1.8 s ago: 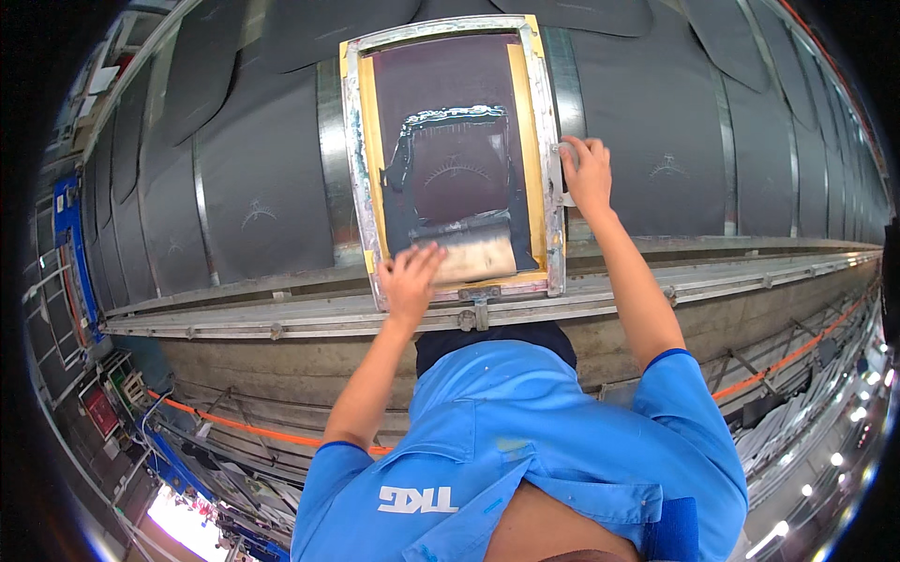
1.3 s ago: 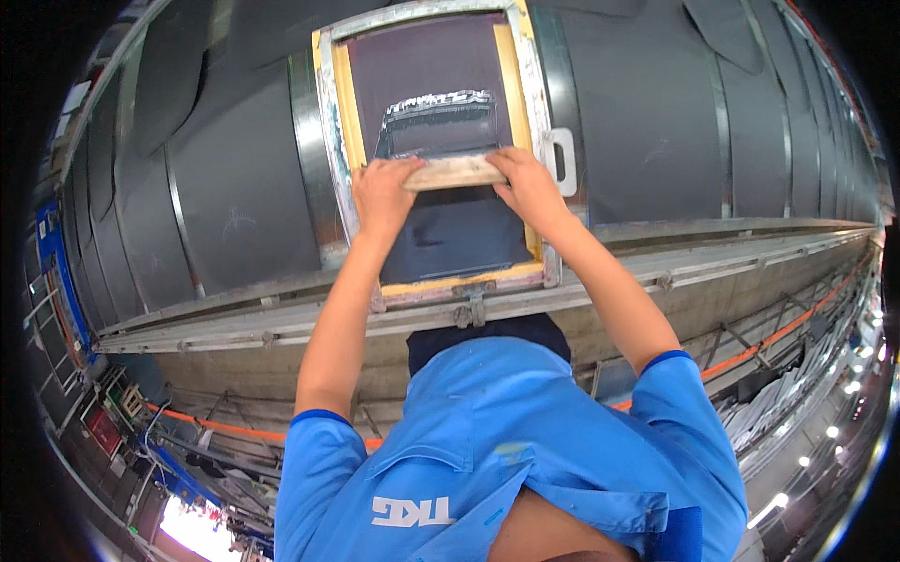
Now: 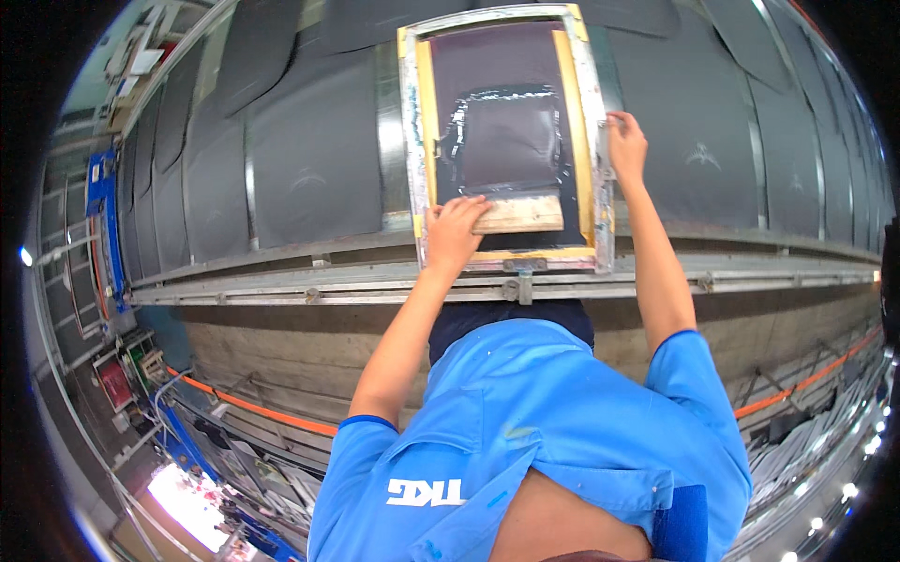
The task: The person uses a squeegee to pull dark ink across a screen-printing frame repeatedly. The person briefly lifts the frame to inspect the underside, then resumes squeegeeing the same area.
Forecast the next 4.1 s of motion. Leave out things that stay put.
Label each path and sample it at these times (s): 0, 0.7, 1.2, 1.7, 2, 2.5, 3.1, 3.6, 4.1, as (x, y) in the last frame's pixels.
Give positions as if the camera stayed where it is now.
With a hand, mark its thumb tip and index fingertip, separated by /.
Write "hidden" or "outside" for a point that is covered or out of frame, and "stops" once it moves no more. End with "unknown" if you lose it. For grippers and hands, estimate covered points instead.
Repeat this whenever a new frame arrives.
wooden-handled squeegee: (512, 212) (336, 233) (335, 202) (327, 210) (324, 158) (333, 228) (315, 235) (247, 248) (242, 247)
metal screen-printing frame: (503, 135) (327, 161) (341, 161) (341, 161) (341, 161) (341, 161) (316, 166) (242, 193) (240, 194)
left hand: (477, 232)/(488, 204) (314, 258)/(315, 233) (305, 220)/(309, 200) (300, 217)/(307, 198) (299, 174)/(306, 156) (310, 237)/(316, 219) (298, 254)/(295, 230) (235, 267)/(233, 248) (230, 258)/(229, 242)
right hand: (610, 117)/(611, 113) (401, 136)/(407, 134) (361, 157)/(375, 133) (351, 214)/(347, 195) (352, 167)/(349, 148) (359, 242)/(355, 214) (372, 129)/(385, 125) (269, 174)/(278, 170) (256, 187)/(266, 173)

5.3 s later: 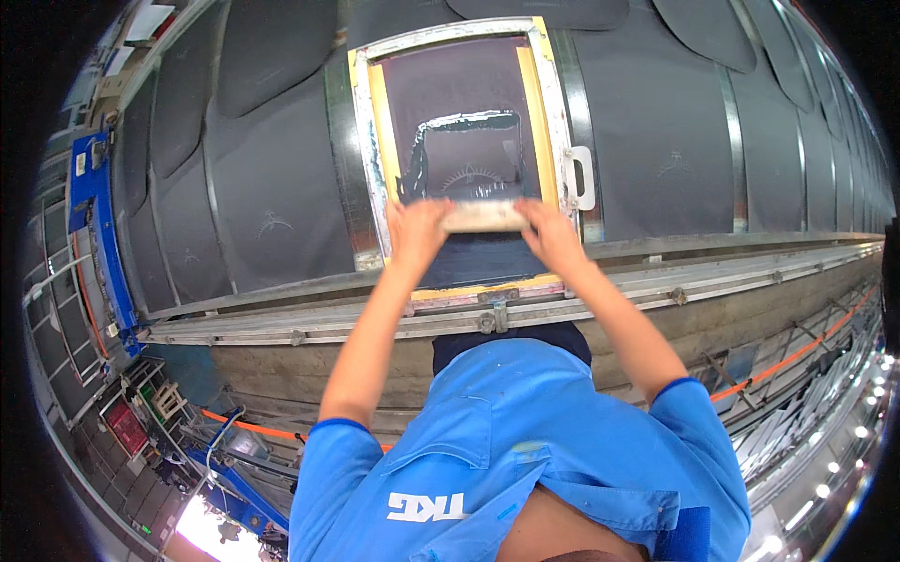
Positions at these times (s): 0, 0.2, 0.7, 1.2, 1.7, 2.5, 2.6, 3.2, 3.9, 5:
wooden-handled squeegee: (481, 216) (479, 240) (463, 247) (315, 269) (310, 281) (293, 219) (286, 182) (308, 266) (241, 286) (203, 238)
metal screen-printing frame: (463, 156) (463, 156) (446, 157) (296, 195) (294, 203) (294, 203) (294, 203) (294, 203) (225, 228) (203, 243)
left hand: (439, 224)/(452, 205) (443, 254)/(452, 233) (427, 271)/(432, 242) (297, 292)/(293, 270) (291, 293)/(290, 274) (274, 232)/(276, 216) (268, 196)/(271, 181) (289, 275)/(289, 260) (234, 300)/(227, 281) (195, 249)/(195, 239)
right hand: (524, 229)/(518, 204) (536, 237)/(538, 207) (556, 131)/(556, 125) (362, 174)/(365, 169) (348, 189)/(361, 172) (321, 224)/(308, 206) (314, 183)/(304, 166) (352, 224)/(361, 197) (263, 202)/(269, 196) (218, 245)/(212, 230)

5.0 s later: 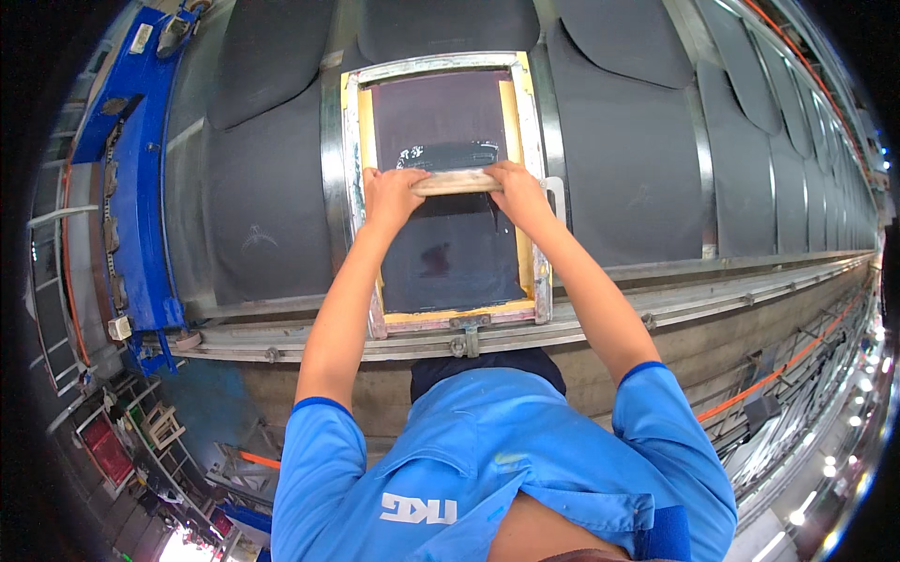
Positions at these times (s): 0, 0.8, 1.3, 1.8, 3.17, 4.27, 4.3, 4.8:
wooden-handled squeegee: (456, 181) (458, 235) (459, 261) (335, 278) (282, 281) (272, 303) (270, 302) (241, 253)
metal screen-printing frame: (447, 191) (447, 191) (446, 190) (309, 206) (262, 222) (262, 222) (262, 222) (293, 212)
left hand: (421, 197)/(428, 180) (424, 242)/(432, 225) (426, 280)/(433, 257) (313, 302)/(312, 276) (261, 287)/(266, 268) (257, 315)/(260, 297) (256, 315)/(259, 297) (254, 271)/(248, 266)
right hand: (495, 199)/(488, 174) (497, 249)/(493, 226) (548, 172)/(552, 165) (406, 176)/(410, 171) (309, 294)/(301, 270) (296, 309)/(287, 288) (289, 303)/(281, 283) (355, 191)/(368, 175)

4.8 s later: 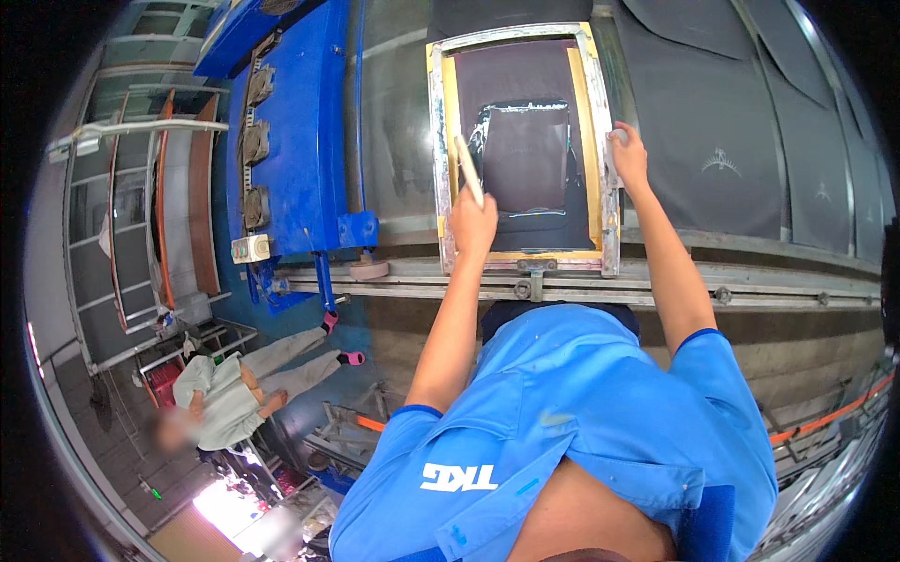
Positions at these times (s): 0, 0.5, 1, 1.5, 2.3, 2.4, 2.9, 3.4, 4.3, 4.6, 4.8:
wooden-handled squeegee: (470, 173) (543, 211) (439, 194) (315, 256) (265, 395) (258, 390) (238, 366) (208, 328) (175, 243) (170, 206) (175, 169)
metal screen-printing frame: (522, 146) (522, 142) (515, 137) (387, 177) (247, 335) (239, 335) (217, 313) (196, 283) (179, 204) (179, 167) (189, 136)
left hand: (487, 195)/(474, 189) (517, 242)/(531, 207) (429, 200)/(434, 199) (284, 281)/(319, 256) (258, 413)/(273, 398) (252, 411)/(269, 397) (232, 378)/(243, 370) (201, 335)/(211, 329) (169, 251)/(177, 244) (163, 212)/(173, 206) (166, 174)/(177, 168)
right hand: (611, 133)/(618, 122) (612, 121)/(613, 113) (627, 125)/(619, 119) (609, 87)/(578, 51) (241, 277)/(258, 282) (229, 281)/(244, 285) (206, 270)/(215, 275) (189, 263)/(198, 269) (181, 181)/(184, 185) (181, 152)/(183, 157) (190, 130)/(192, 135)

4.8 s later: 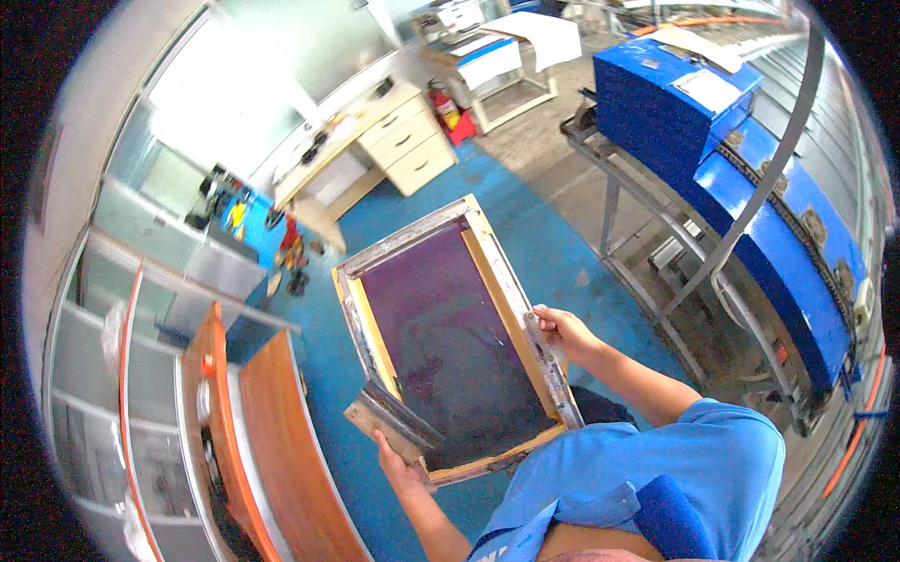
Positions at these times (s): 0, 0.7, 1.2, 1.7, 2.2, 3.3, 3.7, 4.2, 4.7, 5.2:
wooden-handled squeegee: (392, 420) (404, 209) (452, 124) (511, 66) (568, 41) (721, 57) (747, 95) (745, 93) (730, 111) (750, 114)
metal screen-printing frame: (453, 341) (472, 173) (506, 110) (558, 70) (609, 51) (736, 87) (750, 120) stops
left hand: (374, 430)/(388, 420) (386, 203)/(400, 212) (439, 114)/(448, 128) (503, 57)/(507, 69) (562, 31)/(566, 44) (719, 49)/(720, 61) (749, 86)/(746, 99) (746, 86)/(743, 95) (726, 103)/(733, 113) (748, 111)/(754, 120)
right hand: (537, 308)/(540, 320) (539, 157)/(542, 169) (562, 114)/(560, 121) (602, 81)/(598, 84) (637, 64)/(633, 66) (739, 107)/(744, 116) (752, 139)/(754, 145) (744, 133)/(746, 138) (743, 137)/(746, 143) (753, 112)/(761, 123)

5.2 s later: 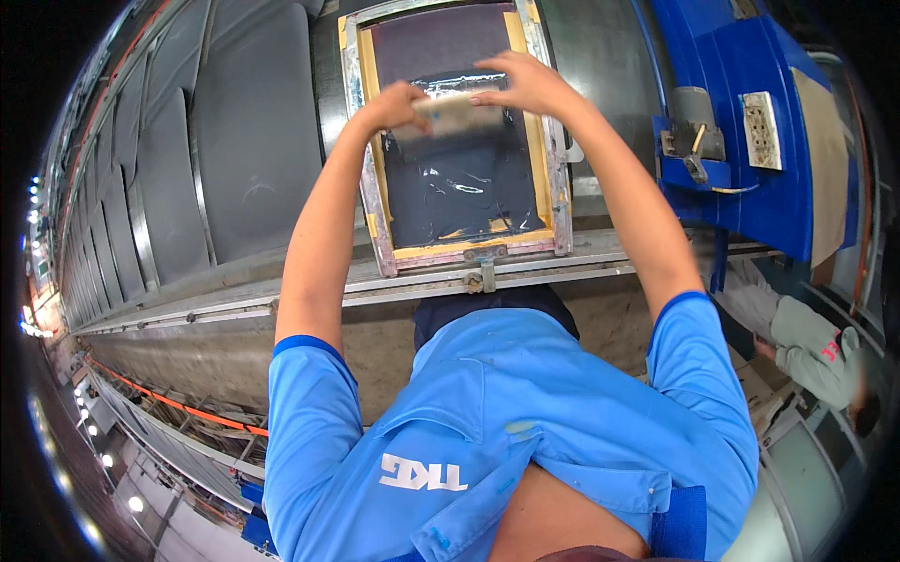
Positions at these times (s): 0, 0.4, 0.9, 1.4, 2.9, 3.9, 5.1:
wooden-handled squeegee: (451, 114) (472, 172) (460, 107) (459, 104) (470, 198) (305, 237) (290, 149)
metal screen-printing frame: (457, 126) (457, 126) (457, 126) (457, 126) (455, 128) (288, 155) (298, 167)
left hand: (424, 132)/(429, 111) (430, 182)/(448, 159) (421, 123)/(432, 100) (417, 122)/(431, 99) (445, 214)/(452, 187) (282, 261)/(285, 232) (274, 171)/(284, 148)
right hand: (484, 97)/(486, 68) (510, 180)/(498, 154) (502, 117)/(492, 95) (504, 113)/(495, 92) (560, 94)/(560, 91) (363, 117)/(366, 115) (303, 149)/(301, 125)

